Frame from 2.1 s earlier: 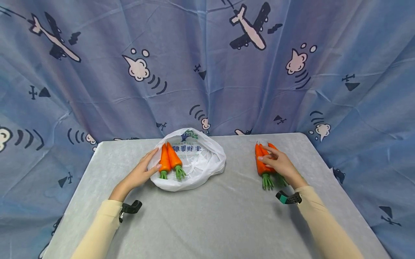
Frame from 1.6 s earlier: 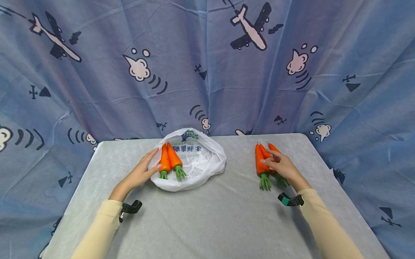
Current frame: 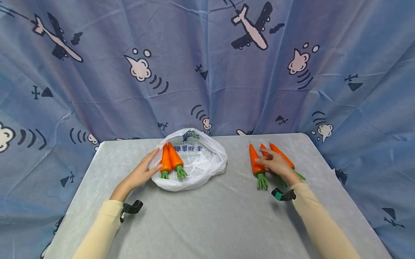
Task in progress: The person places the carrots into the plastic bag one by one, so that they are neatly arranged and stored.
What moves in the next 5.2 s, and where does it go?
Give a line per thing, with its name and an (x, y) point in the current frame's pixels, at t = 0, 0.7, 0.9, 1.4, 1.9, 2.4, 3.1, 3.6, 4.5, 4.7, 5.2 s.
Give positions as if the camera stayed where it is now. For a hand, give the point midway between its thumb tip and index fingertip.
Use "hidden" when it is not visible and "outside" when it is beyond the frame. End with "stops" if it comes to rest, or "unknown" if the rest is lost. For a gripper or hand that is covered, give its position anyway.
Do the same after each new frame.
orange carrot with green top: (256, 163) (253, 162) (252, 162) (252, 162) (251, 162) (250, 158) (238, 156) (226, 155) (206, 157) (204, 155) (195, 153)
right hand: (264, 154) (258, 158) (258, 158) (257, 159) (257, 159) (257, 154) (244, 152) (232, 153) (211, 154) (208, 152) (200, 150)

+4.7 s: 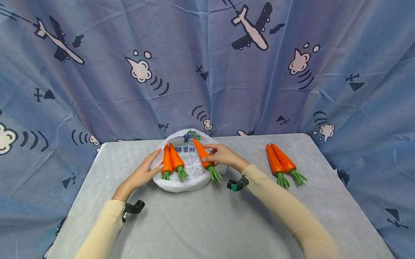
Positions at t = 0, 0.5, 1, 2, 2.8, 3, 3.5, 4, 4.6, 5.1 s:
orange carrot with green top: (204, 156) (196, 154) (189, 152) (184, 156) stops
right hand: (209, 153) (200, 151) (194, 150) (191, 155) (191, 155) (191, 155) (197, 154) (215, 150) (248, 154) (271, 154)

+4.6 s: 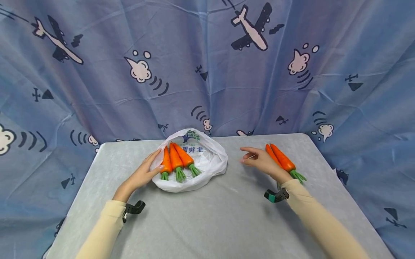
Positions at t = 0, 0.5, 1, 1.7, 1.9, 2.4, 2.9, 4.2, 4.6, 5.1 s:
orange carrot with green top: (273, 156) (273, 156) (273, 156) (271, 163) (272, 164) (273, 163) (270, 162) (265, 162) (265, 162) (262, 161)
right hand: (247, 155) (270, 154) (279, 153) (277, 152) (279, 152) (280, 154) (277, 155) (271, 159) (271, 159) (268, 158)

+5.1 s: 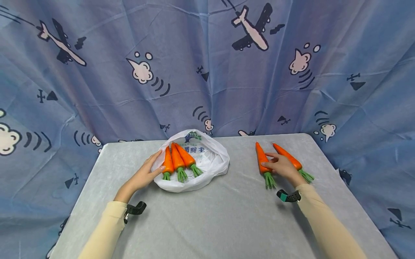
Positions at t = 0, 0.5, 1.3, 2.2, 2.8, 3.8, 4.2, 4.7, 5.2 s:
orange carrot with green top: (263, 160) (252, 158) (226, 155) (206, 153) (196, 149) (194, 153) stops
right hand: (270, 158) (258, 156) (233, 153) (210, 150) (202, 146) (200, 152) (200, 152) (200, 152) (204, 149)

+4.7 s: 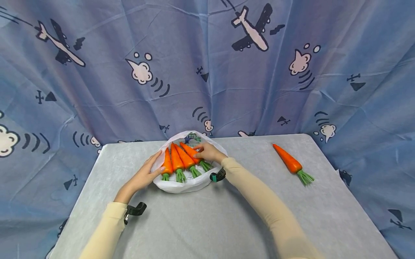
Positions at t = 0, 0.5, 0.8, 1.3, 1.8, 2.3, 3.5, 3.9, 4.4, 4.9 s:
right hand: (200, 153) (203, 150) (208, 147) (229, 149) (257, 153) (280, 149) (294, 156) (294, 157) (294, 157) (287, 156)

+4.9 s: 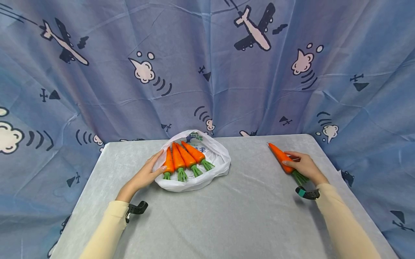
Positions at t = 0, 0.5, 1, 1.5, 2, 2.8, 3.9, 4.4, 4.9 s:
orange carrot with green top: (284, 160) (266, 155) (248, 151) (235, 151) (225, 150) (210, 148) (203, 147) (203, 149) hidden
right hand: (289, 156) (272, 151) (253, 149) (240, 149) (230, 149) (216, 146) (209, 146) (210, 147) unknown

